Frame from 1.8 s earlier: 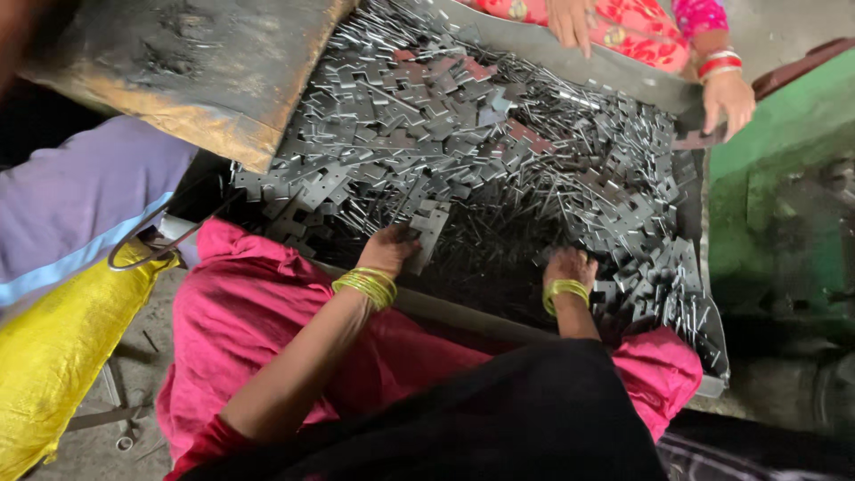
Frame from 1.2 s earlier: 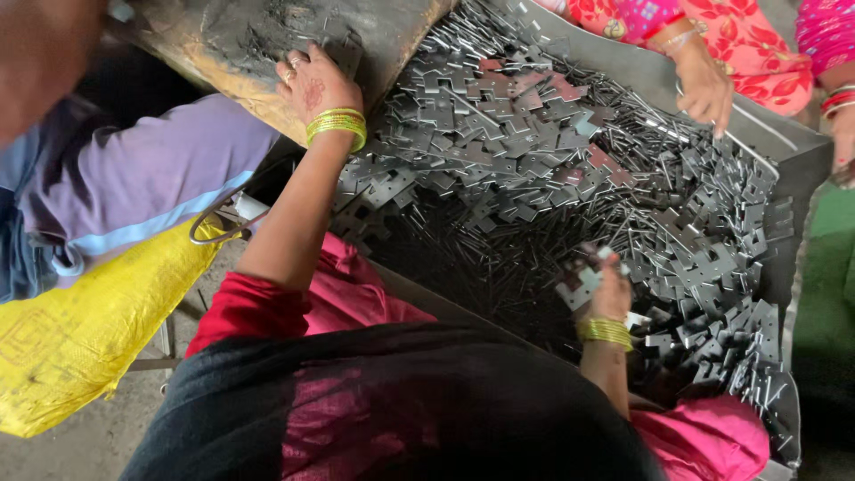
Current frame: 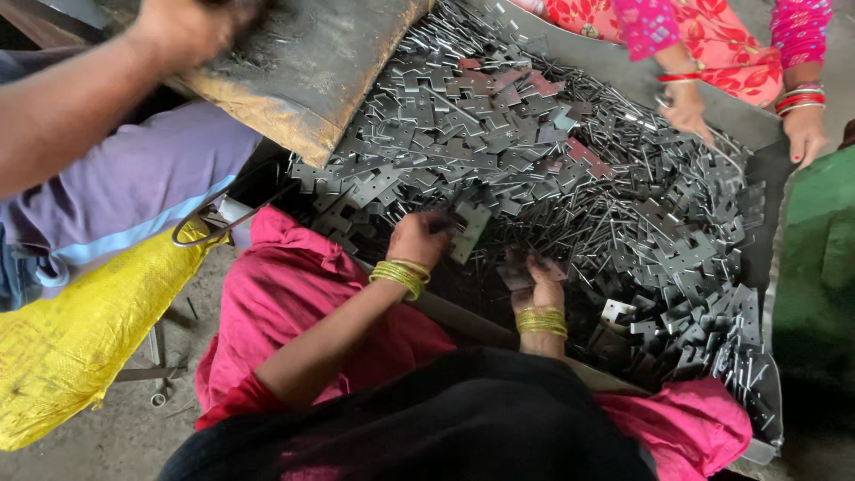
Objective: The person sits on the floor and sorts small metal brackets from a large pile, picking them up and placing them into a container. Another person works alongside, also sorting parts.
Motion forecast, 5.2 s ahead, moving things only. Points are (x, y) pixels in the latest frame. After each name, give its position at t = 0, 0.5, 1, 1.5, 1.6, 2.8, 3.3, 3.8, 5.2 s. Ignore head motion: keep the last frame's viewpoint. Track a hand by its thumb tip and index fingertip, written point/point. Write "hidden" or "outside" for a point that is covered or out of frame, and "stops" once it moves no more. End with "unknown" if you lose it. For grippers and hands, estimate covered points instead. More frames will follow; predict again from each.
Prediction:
steel hinge bracket: (524, 274) (520, 274) (522, 278) (421, 190) (389, 154) outside outside hidden hidden
notched steel hinge leaf: (468, 230) (495, 241) hidden hidden hidden hidden hidden hidden hidden
steel hinge bracket: hidden hidden hidden hidden hidden (547, 278) (525, 282) (500, 287) (414, 164)
left hand: (452, 234)/(450, 224) (479, 238)/(482, 229) (502, 282)/(503, 269) (419, 198)/(419, 182) (393, 157)/(393, 143) (505, 305)/(508, 288) (493, 163)/(497, 143) (443, 227)/(445, 201) (403, 174)/(398, 149)
right hand: (535, 254)/(530, 251) (529, 252)/(523, 251) (545, 259)/(534, 260) (546, 273)/(545, 262) (520, 274)/(518, 259) (563, 256)/(556, 250) (559, 262)/(565, 259) (517, 263)/(505, 254) (642, 266)/(631, 266)

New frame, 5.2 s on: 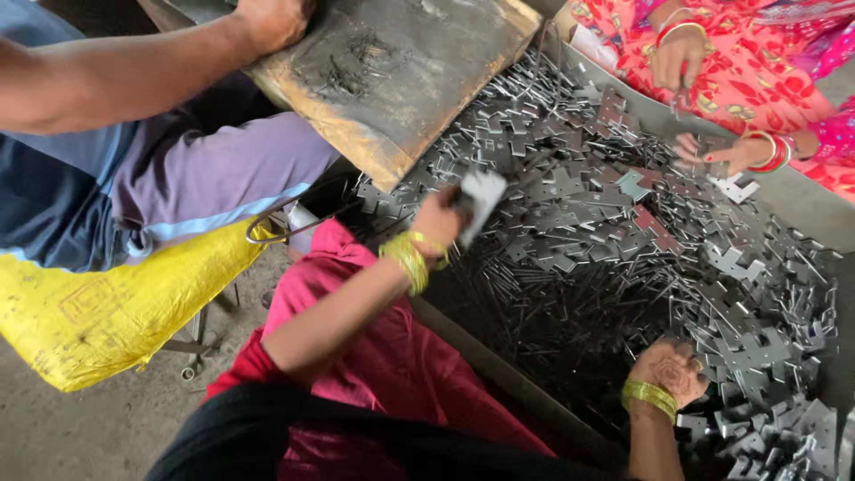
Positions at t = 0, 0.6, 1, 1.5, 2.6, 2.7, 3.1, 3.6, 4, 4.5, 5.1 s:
steel hinge bracket: (478, 203) (383, 83) (383, 83) (383, 83) (383, 83) (383, 83) (383, 83) (383, 83) (383, 83) hidden hidden
steel hinge bracket: hidden hidden hidden hidden (613, 360) (603, 348) (602, 341) (601, 332) (636, 355) (458, 256) (484, 281)
left hand: (464, 210)/(464, 185) (543, 284)/(556, 276) (525, 327)/(528, 318) outside (481, 301)/(485, 289) (477, 241)/(486, 224) (458, 246)/(456, 227) (493, 271)/(505, 255) (547, 256)/(552, 248) (454, 229)/(457, 236) (475, 262)/(480, 255)
right hand: (700, 351)/(687, 348) (660, 368)/(678, 369) (658, 360)/(667, 358) (642, 353)/(645, 344) (613, 363)/(622, 343) (583, 338)/(587, 323) (508, 319)/(512, 307) (601, 317)/(604, 306) (645, 337)/(643, 336) (565, 307)/(578, 316) (559, 306)/(569, 311)

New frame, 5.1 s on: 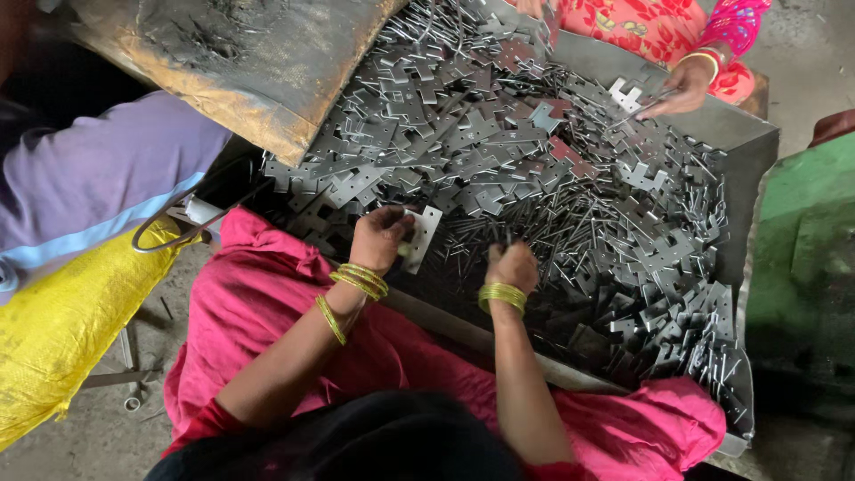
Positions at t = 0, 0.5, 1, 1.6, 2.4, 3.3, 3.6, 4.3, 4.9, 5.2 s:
steel hinge bracket: (419, 238) (441, 249) (462, 260) (449, 249) (270, 48) hidden hidden hidden hidden hidden
steel hinge bracket: hidden hidden hidden hidden hidden (509, 228) (485, 240) (579, 254) (559, 266) (550, 271)
left hand: (408, 221)/(412, 212) (503, 285)/(504, 248) (458, 260)/(460, 250) (441, 249)/(438, 236) (489, 225)/(493, 197) (390, 210)/(389, 199) (419, 252)/(413, 223) (447, 295)/(454, 270) (508, 172)/(511, 146) (497, 185)/(500, 176)
right hand: (497, 247)/(507, 249) (527, 260)/(507, 254) (577, 321)/(572, 314) (530, 255)/(537, 249) (544, 253)/(546, 256) (491, 230)/(500, 239) (466, 242)/(484, 231) (567, 258)/(568, 246) (513, 255)/(526, 264) (577, 260)/(569, 264)

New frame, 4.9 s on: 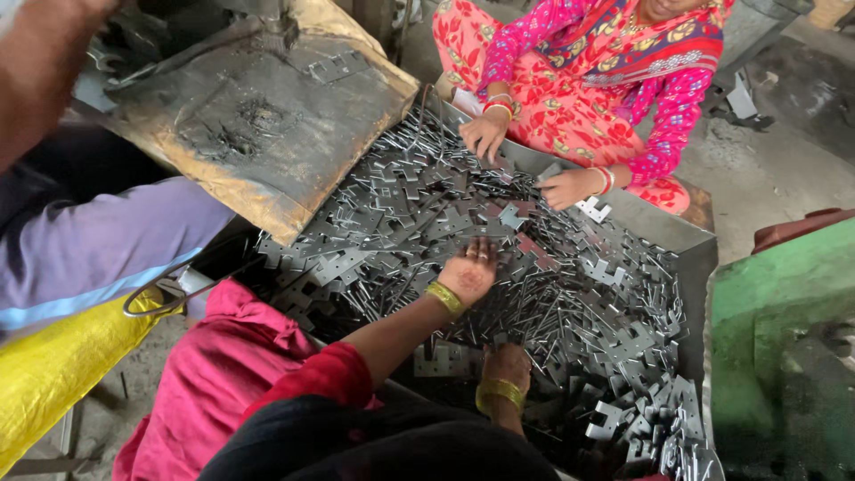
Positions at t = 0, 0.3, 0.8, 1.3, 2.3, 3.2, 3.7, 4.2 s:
steel hinge bracket: (535, 355) (527, 360) (495, 369) (464, 356) (416, 328) (292, 148) hidden hidden
steel hinge bracket: hidden hidden hidden hidden hidden (565, 407) (410, 336) (419, 339)
left hand: (486, 263)/(489, 241) (475, 274)/(478, 267) (424, 304)/(408, 298) (452, 326)/(451, 312) (412, 327)/(408, 309) (426, 296)/(430, 274) (407, 334)/(405, 319) (409, 328)/(410, 317)
right hand: (491, 342)/(504, 353) (552, 351)/(544, 354) (502, 350)/(502, 342) (490, 346)/(469, 339) (499, 388)/(516, 389) (581, 411)/(580, 390) (529, 341)/(542, 333) (586, 357)/(588, 352)

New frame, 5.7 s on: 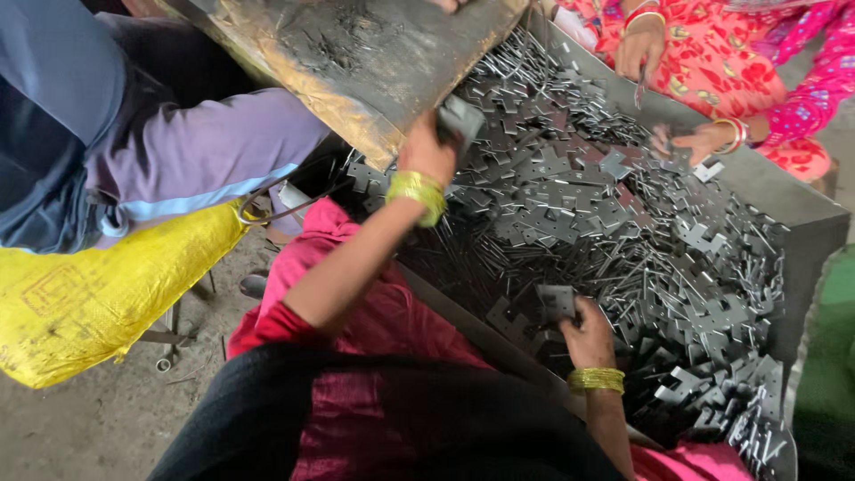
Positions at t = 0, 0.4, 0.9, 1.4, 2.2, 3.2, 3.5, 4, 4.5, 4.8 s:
steel hinge bracket: (461, 123) (391, 69) (371, 77) (371, 77) hidden hidden hidden hidden hidden hidden
steel hinge bracket: (556, 303) (595, 302) hidden hidden (596, 301) (544, 300) (479, 257) (418, 87) (367, 92) hidden
steel hinge bracket: hidden hidden hidden hidden hidden hidden hidden hidden (517, 299) (535, 295)
left hand: (446, 140)/(437, 116) (409, 97)/(381, 64) (509, 246)/(516, 233) (523, 235)/(530, 223) (453, 270)/(454, 250) (534, 300)/(533, 254) (472, 258)/(472, 246) (414, 107)/(397, 82) (463, 206)/(490, 193) (367, 129)/(377, 122)
right hand: (562, 321)/(564, 302) (588, 297)/(593, 286) (503, 274)/(517, 277) (523, 285)/(533, 286) (602, 286)/(599, 284) (567, 285)/(536, 282) (518, 303)/(528, 295) (510, 306)/(513, 286) (514, 311)/(525, 292) (543, 314)/(547, 296)

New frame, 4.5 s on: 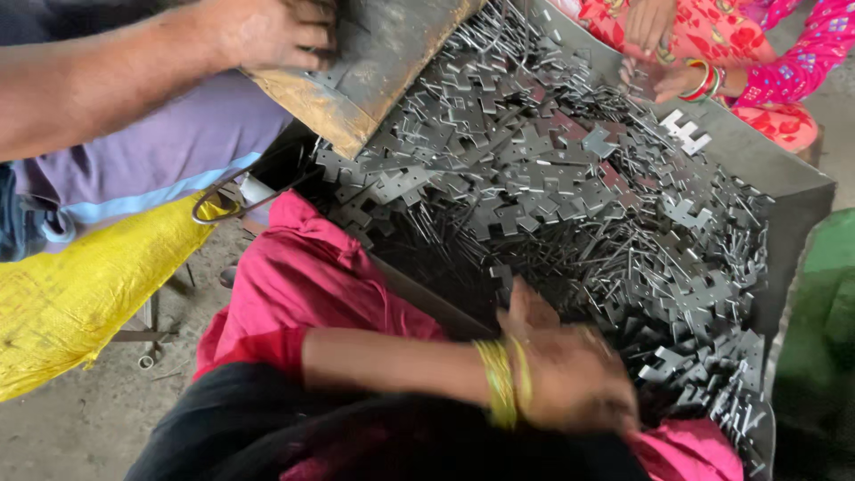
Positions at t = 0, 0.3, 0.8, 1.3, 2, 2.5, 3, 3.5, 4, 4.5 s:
steel hinge bracket: (502, 281) (521, 276) (656, 347) (646, 346) (633, 344) (532, 302) (540, 260) (434, 115) (347, 45) (347, 45)
left hand: (439, 190)/(467, 175) (338, 109)/(348, 101) (490, 301)/(500, 284) outside/(495, 459) (540, 302)/(536, 303) (508, 219)/(509, 212) (523, 265)/(519, 245) (419, 136)/(413, 112) (426, 172)/(421, 142) (518, 239)/(517, 216)
right hand: (501, 292)/(511, 273) (529, 294)/(533, 276) (660, 342)/(653, 325) (567, 275)/(583, 281) (675, 326)/(660, 319) (559, 280)/(550, 271) (553, 255)/(534, 251) (519, 280)/(518, 260) (580, 270)/(578, 258) (529, 257)/(545, 264)

